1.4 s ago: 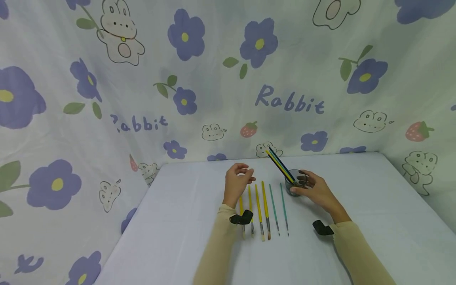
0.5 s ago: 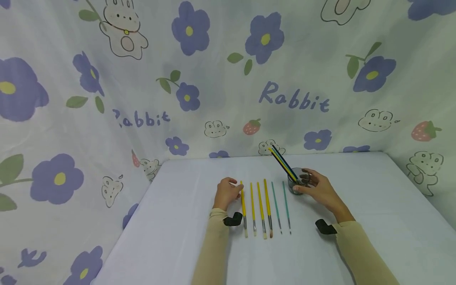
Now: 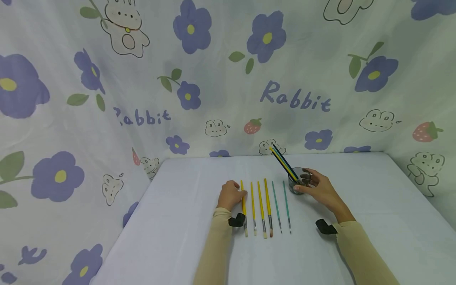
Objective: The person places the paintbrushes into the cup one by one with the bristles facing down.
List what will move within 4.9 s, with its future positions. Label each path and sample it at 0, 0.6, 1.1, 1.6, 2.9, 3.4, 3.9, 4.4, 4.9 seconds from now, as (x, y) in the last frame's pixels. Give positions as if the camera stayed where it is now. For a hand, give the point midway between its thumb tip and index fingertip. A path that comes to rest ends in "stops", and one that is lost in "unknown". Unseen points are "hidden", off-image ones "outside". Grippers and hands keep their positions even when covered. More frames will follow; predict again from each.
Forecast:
yellow paintbrush with wide pale bristles: (244, 207) (240, 211) (239, 210) (235, 205) (252, 178) (260, 170) (270, 164) (276, 165) (279, 166)
left hand: (235, 192) (234, 197) (233, 196) (225, 187) (233, 167) (240, 162) (250, 155) (258, 155) (265, 157)

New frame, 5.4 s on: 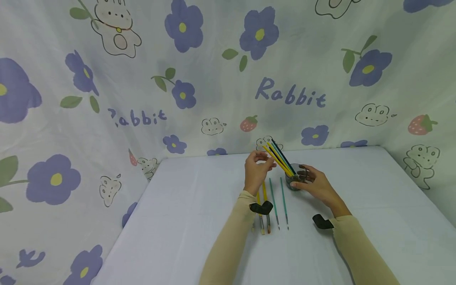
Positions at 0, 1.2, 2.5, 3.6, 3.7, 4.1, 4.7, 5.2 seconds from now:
thin yellow paintbrush: (250, 205) (250, 205) (242, 207) (245, 184) (247, 182) (254, 174) (261, 168) (270, 163)
left hand: (263, 157) (240, 181) (237, 197) (232, 171) (233, 169) (237, 165) (243, 161) (252, 155)

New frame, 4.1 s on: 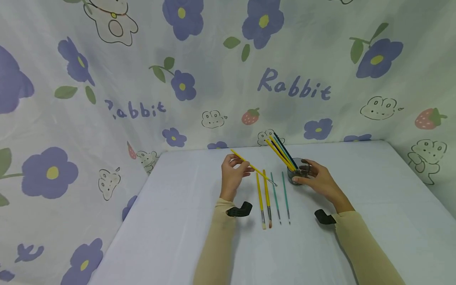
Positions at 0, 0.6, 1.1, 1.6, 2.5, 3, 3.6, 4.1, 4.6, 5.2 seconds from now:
thin yellow paintbrush: (256, 169) (263, 163) (272, 158) (277, 156) (283, 160) (282, 164) stops
left hand: (238, 160) (245, 156) (254, 150) (263, 149) (270, 155) (265, 164) (249, 170) (248, 176) (251, 184) (250, 191)

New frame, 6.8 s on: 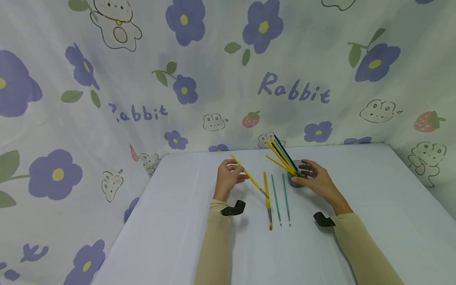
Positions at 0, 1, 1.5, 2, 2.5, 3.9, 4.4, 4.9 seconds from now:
yellow paintbrush with pale bristles: (251, 177) (266, 161) (274, 159) (278, 158) (282, 159) stops
left hand: (233, 165) (245, 153) (254, 149) (261, 149) (267, 151) (253, 165) (248, 173) (254, 180)

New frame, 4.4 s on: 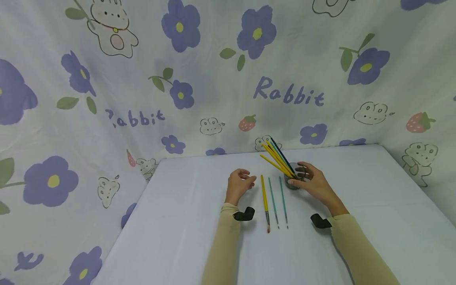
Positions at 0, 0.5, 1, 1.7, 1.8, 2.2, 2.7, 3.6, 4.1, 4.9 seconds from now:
yellow paintbrush with brown bristles: (265, 203) (265, 203) (265, 204) (253, 204) (251, 201) (248, 190) (248, 182) (255, 172) (260, 166) (269, 165)
left hand: (245, 176) (251, 183) (257, 190) (247, 190) (244, 186) (234, 175) (231, 170) (236, 163) (241, 159) (252, 158)

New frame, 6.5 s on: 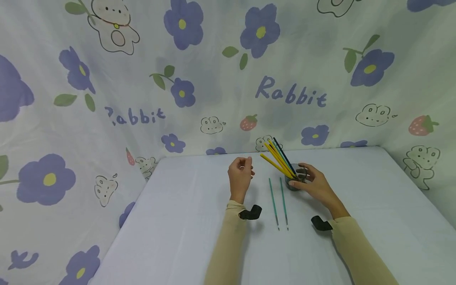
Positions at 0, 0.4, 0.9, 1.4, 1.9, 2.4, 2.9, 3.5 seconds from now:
thin teal paintbrush: (274, 204) (274, 204) (274, 204) (274, 204) (263, 205) (259, 204) (255, 195) (256, 180)
left hand: (244, 160) (251, 171) (259, 180) (264, 191) (261, 194) (255, 188) (245, 178) (239, 166)

